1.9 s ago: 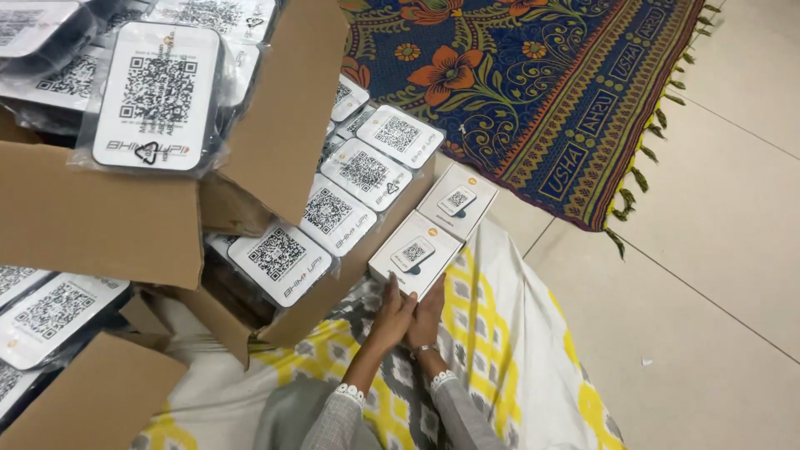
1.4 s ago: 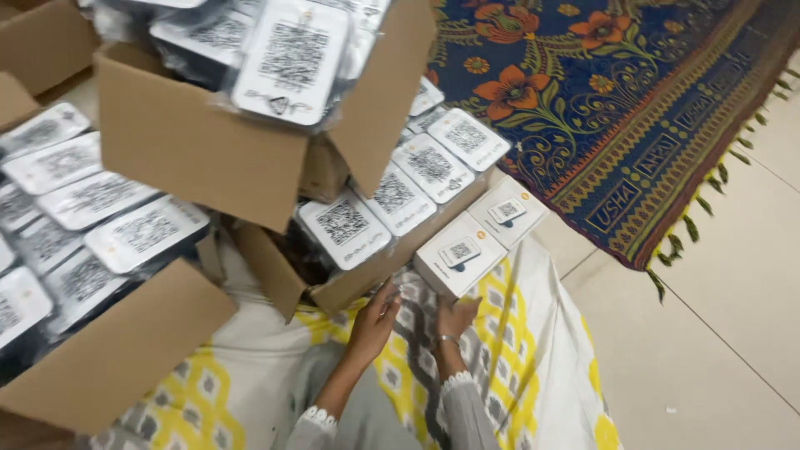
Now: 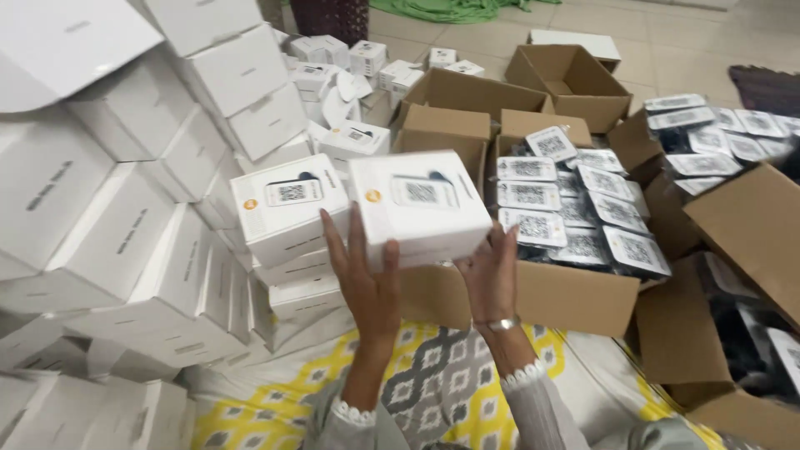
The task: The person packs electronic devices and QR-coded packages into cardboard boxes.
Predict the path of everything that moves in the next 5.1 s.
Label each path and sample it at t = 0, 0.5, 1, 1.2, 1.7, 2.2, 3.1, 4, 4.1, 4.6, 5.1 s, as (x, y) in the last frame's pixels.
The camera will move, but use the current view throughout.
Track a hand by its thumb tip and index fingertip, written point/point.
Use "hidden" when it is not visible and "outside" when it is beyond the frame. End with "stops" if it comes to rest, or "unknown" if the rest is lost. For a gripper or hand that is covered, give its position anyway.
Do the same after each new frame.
white JioVoiceBox product box: (419, 206) (490, 366) (496, 378) (500, 374) (493, 353) (491, 344) (496, 394) (501, 369) (511, 369) (515, 362) (505, 372)
plastic-wrapped QR speaker device: (531, 229) (531, 229) (531, 229) (531, 229) (531, 229) (531, 229) (531, 229) (531, 229) (519, 219) (541, 207) (578, 350)
left hand: (393, 242)/(354, 207) (455, 354)/(453, 341) (450, 346)/(447, 328) (455, 348)/(442, 320) (504, 400)/(483, 341) (452, 350)/(451, 338) (453, 363)/(457, 373) (517, 243)/(524, 219) (495, 245)/(507, 209) (517, 231)/(516, 198) (559, 356)/(591, 337)
right hand: (518, 230)/(478, 216) (527, 397)/(529, 396) (513, 409)/(548, 410) (542, 405)/(534, 409) (504, 389)/(508, 386) (475, 375)/(476, 342) (470, 423)/(469, 413) (502, 383)/(495, 381) (516, 374)/(507, 375) (543, 356)/(523, 357) (596, 387)/(554, 359)

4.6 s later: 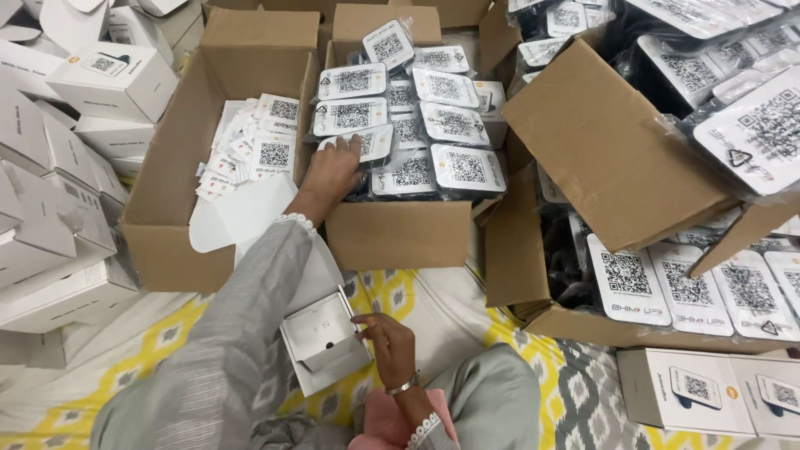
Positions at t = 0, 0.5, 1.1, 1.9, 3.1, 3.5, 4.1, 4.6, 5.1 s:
white JioVoiceBox product box: (322, 335) (308, 349) (308, 349) (323, 341) (326, 320) (322, 329) (327, 327) (330, 321) (333, 321)
plastic-wrapped QR speaker device: (358, 146) (379, 310) (319, 326) (325, 342) (328, 319) (325, 327) (329, 324) stops
left hand: (360, 176)/(354, 136) (366, 321)/(394, 296) (329, 351)/(310, 316) (320, 388)/(338, 358) (339, 359)/(351, 330) (318, 376)/(287, 326) (307, 363)/(304, 349) (326, 361)/(302, 321) (329, 364)/(310, 319)
right hand: (371, 317)/(357, 320) (443, 334)/(410, 310) (348, 363)/(353, 333) (359, 310)/(365, 328) (374, 341)/(367, 326) (364, 345)/(364, 334) (348, 350)/(359, 325) (342, 347)/(337, 315) (343, 354)/(332, 318)

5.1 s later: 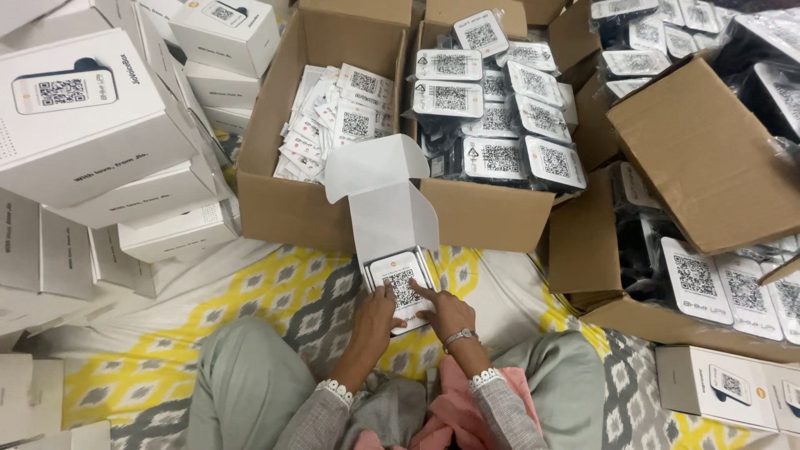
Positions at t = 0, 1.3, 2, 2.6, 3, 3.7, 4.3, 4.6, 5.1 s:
white JioVoiceBox product box: (400, 288) (408, 277) (408, 277) (408, 277) (412, 279) (416, 283) (425, 284) (421, 287) (418, 286)
white QR code card: hidden hidden (272, 46) (433, 257) (434, 288) (425, 279) (431, 301) (427, 311) (440, 309)
left hand: (403, 325)/(387, 282) (298, 146)/(295, 143) (266, 83)/(269, 93) (397, 287)/(406, 290) (413, 325)/(408, 323) (371, 279)/(369, 271) (362, 255)/(381, 246) (362, 270)/(379, 256) (362, 270)/(380, 269)
right hand: (420, 317)/(411, 282) (324, 201)/(323, 190) (314, 190)/(314, 186) (468, 302)/(457, 294) (414, 305)/(420, 277) (402, 291)/(394, 263) (403, 294)/(405, 285) (418, 300)/(418, 282) (445, 300)/(459, 276)

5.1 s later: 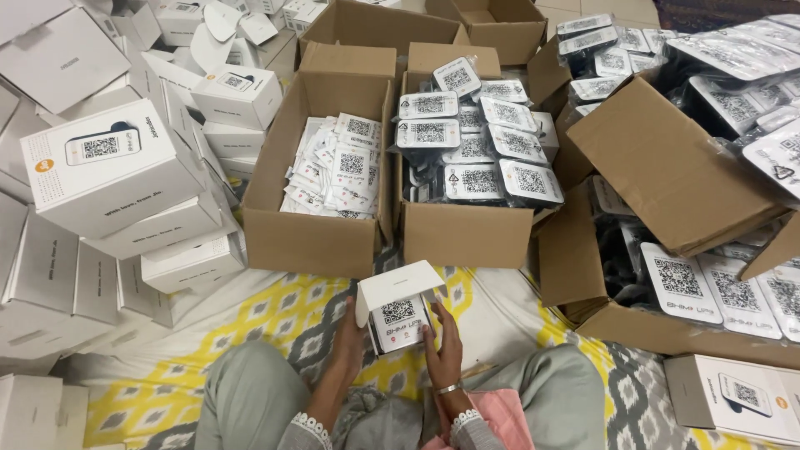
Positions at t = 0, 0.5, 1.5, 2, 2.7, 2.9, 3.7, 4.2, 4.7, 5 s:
white JioVoiceBox product box: (400, 312) (398, 315) (404, 315) (392, 308) (393, 312) (391, 311) (395, 326) (455, 335) (731, 443) (706, 420)
left hand: (350, 301)/(369, 300) (359, 289)/(363, 296) (383, 295)/(367, 289) (367, 289)/(362, 280) (369, 298)/(367, 299) (373, 307)/(357, 282) (374, 294)/(355, 297) (432, 319)/(419, 301) (726, 444)/(702, 383) (703, 406)/(667, 363)
right hand: (426, 325)/(438, 300) (452, 314)/(442, 306) (440, 303)/(427, 293) (429, 297)/(424, 282) (429, 321)/(433, 301) (448, 292)/(446, 272) (421, 291)/(425, 285) (495, 332)/(470, 330) outside outside

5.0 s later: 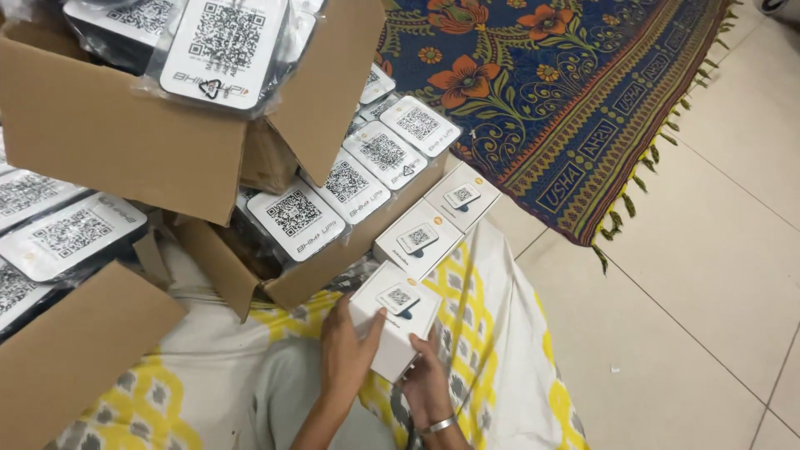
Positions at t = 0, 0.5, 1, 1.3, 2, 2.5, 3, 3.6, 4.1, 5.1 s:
white JioVoiceBox product box: (394, 318) (373, 294) (372, 290) (367, 298) stops
left hand: (383, 313)/(348, 294) (347, 330)/(350, 301) (337, 322)/(338, 299) (152, 414)/(143, 392) unknown
right hand: (416, 335)/(425, 317) (362, 330)/(397, 308) (367, 325)/(405, 303) (238, 410)/(235, 374) outside outside outside outside/(206, 449) outside outside

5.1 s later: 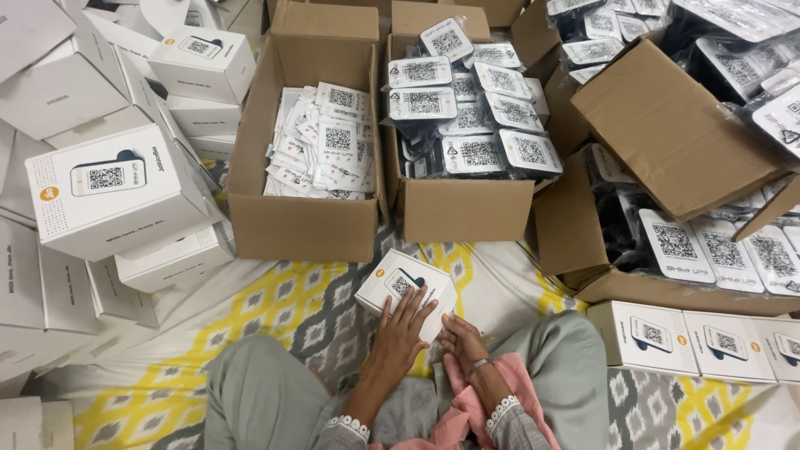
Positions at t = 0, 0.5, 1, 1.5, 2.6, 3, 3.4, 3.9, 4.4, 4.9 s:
white JioVoiceBox product box: (404, 295) (408, 298) (401, 295) (403, 302) (397, 301) (397, 301) (397, 301) (397, 301) (397, 301) (391, 306)
plastic-wrapped QR speaker device: (530, 151) (530, 151) (530, 151) (530, 151) (530, 151) (535, 148) (475, 242) (408, 296) (393, 290) (394, 299)
left hand: (430, 345)/(435, 301) (432, 354)/(434, 301) (417, 341)/(423, 310) (377, 281)/(373, 284) (493, 173)/(484, 161) (525, 160)/(520, 157) (441, 224)/(451, 229) (367, 294)/(377, 297) (406, 340)/(371, 299) (376, 329)/(365, 308)
right hand: (447, 318)/(444, 318) (474, 319)/(463, 312) (437, 331)/(435, 318) (399, 332)/(395, 319) (529, 242)/(499, 233) (542, 239)/(513, 229) (558, 246)/(528, 231) (433, 318)/(436, 275) (423, 313)/(423, 278) (434, 300)/(424, 289)

